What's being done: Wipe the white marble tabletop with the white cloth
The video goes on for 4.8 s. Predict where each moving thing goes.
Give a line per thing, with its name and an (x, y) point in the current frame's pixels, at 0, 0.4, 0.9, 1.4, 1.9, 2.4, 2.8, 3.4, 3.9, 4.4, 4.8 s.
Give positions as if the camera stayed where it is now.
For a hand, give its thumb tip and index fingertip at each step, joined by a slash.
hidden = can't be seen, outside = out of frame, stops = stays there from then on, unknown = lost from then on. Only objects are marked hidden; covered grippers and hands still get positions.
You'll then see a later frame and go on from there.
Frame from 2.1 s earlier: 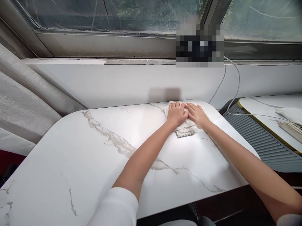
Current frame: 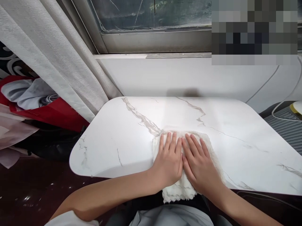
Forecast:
white cloth: (185, 163) (167, 127) (161, 107) (153, 103) (143, 109) (129, 149) (108, 161) (122, 122) (132, 105) (121, 107) (114, 121)
left hand: (181, 155)/(182, 138) (164, 123)/(165, 114) (159, 100)/(160, 96) (150, 95)/(153, 93) (139, 103)/(142, 100) (127, 141)/(129, 131) (102, 153)/(107, 140) (118, 115)/(121, 110) (127, 98)/(130, 96) (116, 102)/(119, 98) (109, 116)/(113, 110)
right hand: (183, 157)/(180, 136) (167, 122)/(166, 113) (161, 101)/(161, 96) (152, 96)/(152, 94) (141, 105)/(143, 99) (126, 147)/(128, 130) (99, 160)/(105, 140) (120, 116)/(120, 109) (129, 102)/(130, 96) (119, 104)/(120, 98) (111, 119)/(113, 110)

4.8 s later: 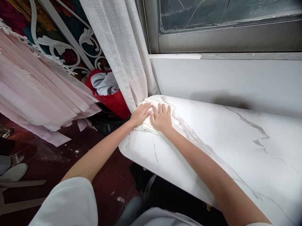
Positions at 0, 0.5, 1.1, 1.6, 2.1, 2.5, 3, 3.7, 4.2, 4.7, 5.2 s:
white cloth: (152, 117) (141, 145) (145, 126) (171, 106) (178, 111) (176, 133) (188, 169) (195, 116) (208, 110) (222, 122) (229, 168)
left hand: (150, 111)/(153, 106) (138, 139)/(141, 129) (144, 119)/(145, 113) (169, 100)/(171, 96) (178, 104)/(180, 101) (172, 127)/(173, 119) (189, 162)/(193, 143) (195, 109)/(196, 104) (210, 101)/(211, 100) (227, 116)/(223, 110) (233, 162)/(231, 146)
right hand: (152, 114)/(154, 106) (139, 144)/(141, 129) (146, 120)/(145, 113) (171, 102)/(170, 97) (179, 107)/(180, 101) (174, 131)/(175, 120) (191, 167)/(187, 146) (197, 112)/(197, 102) (213, 103)/(209, 99) (227, 117)/(225, 109) (230, 164)/(229, 145)

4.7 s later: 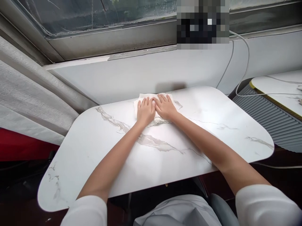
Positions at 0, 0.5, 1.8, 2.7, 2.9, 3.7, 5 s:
white cloth: (155, 110) (164, 146) (170, 109) (190, 104) (198, 113) (242, 149) (206, 96)
left hand: (153, 104)/(152, 100) (162, 140)/(160, 127) (166, 102)/(164, 96) (191, 97)/(186, 91) (197, 107)/(192, 98) (247, 145)/(235, 129) (208, 89)/(204, 85)
right hand: (155, 105)/(154, 98) (163, 142)/(160, 127) (169, 100)/(166, 96) (194, 94)/(188, 91) (198, 103)/(192, 98) (245, 136)/(229, 124) (206, 87)/(201, 83)

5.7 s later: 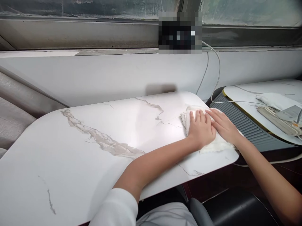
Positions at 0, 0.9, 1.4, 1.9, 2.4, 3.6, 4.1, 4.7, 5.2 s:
white cloth: (209, 129) (180, 140) (168, 108) (156, 104) (156, 120) (136, 138) (135, 109) (123, 108) (116, 127)
left hand: (212, 125)/(206, 113) (183, 134)/(179, 121) (169, 102)/(169, 97) (154, 97)/(155, 94) (154, 115)/(154, 107) (134, 133)/(134, 121) (131, 105)/(134, 99) (118, 103)/(121, 97) (111, 123)/(115, 114)
right hand: (211, 120)/(204, 112) (181, 128)/(176, 119) (170, 99)/(166, 96) (156, 95)/(155, 92) (155, 112)/(154, 105) (134, 127)/(133, 120) (134, 102)/(133, 99) (122, 100)/(121, 98) (113, 120)/(115, 111)

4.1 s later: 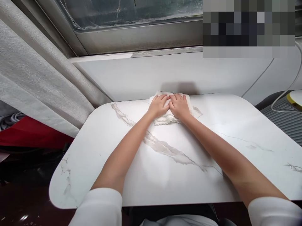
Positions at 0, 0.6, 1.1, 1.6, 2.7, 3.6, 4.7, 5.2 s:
white cloth: (170, 109) (159, 106) (154, 124) (145, 174) (128, 113) (107, 124) (90, 161) (107, 119)
left hand: (168, 104)/(170, 98) (156, 101)/(158, 96) (151, 120)/(153, 111) (142, 168)/(145, 150) (123, 108)/(126, 103) (100, 120)/(106, 114) (81, 158)/(89, 144) (103, 115)/(107, 109)
right hand: (171, 101)/(169, 99) (160, 98)/(158, 97) (154, 117)/(154, 108) (147, 165)/(140, 146) (129, 106)/(128, 101) (102, 122)/(106, 113) (82, 160)/(86, 142) (105, 115)/(106, 107)

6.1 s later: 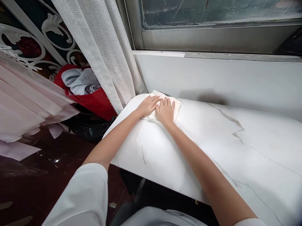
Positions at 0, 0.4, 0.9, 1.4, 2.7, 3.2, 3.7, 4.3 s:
white cloth: (160, 107) (158, 127) (165, 159) (183, 134) (206, 122) (209, 156) (243, 194) (233, 149)
left hand: (157, 105)/(161, 100) (155, 122)/(160, 115) (163, 154)/(164, 140) (181, 130)/(182, 121) (208, 117)/(208, 110) (209, 154)/(208, 139) (245, 191)/(241, 167) (239, 145)/(234, 131)
right hand: (158, 106)/(162, 99) (157, 123)/(159, 113) (167, 157)/(163, 139) (186, 133)/(182, 121) (212, 118)/(209, 109) (212, 154)/(207, 138) (248, 192)/(247, 165) (238, 145)/(233, 131)

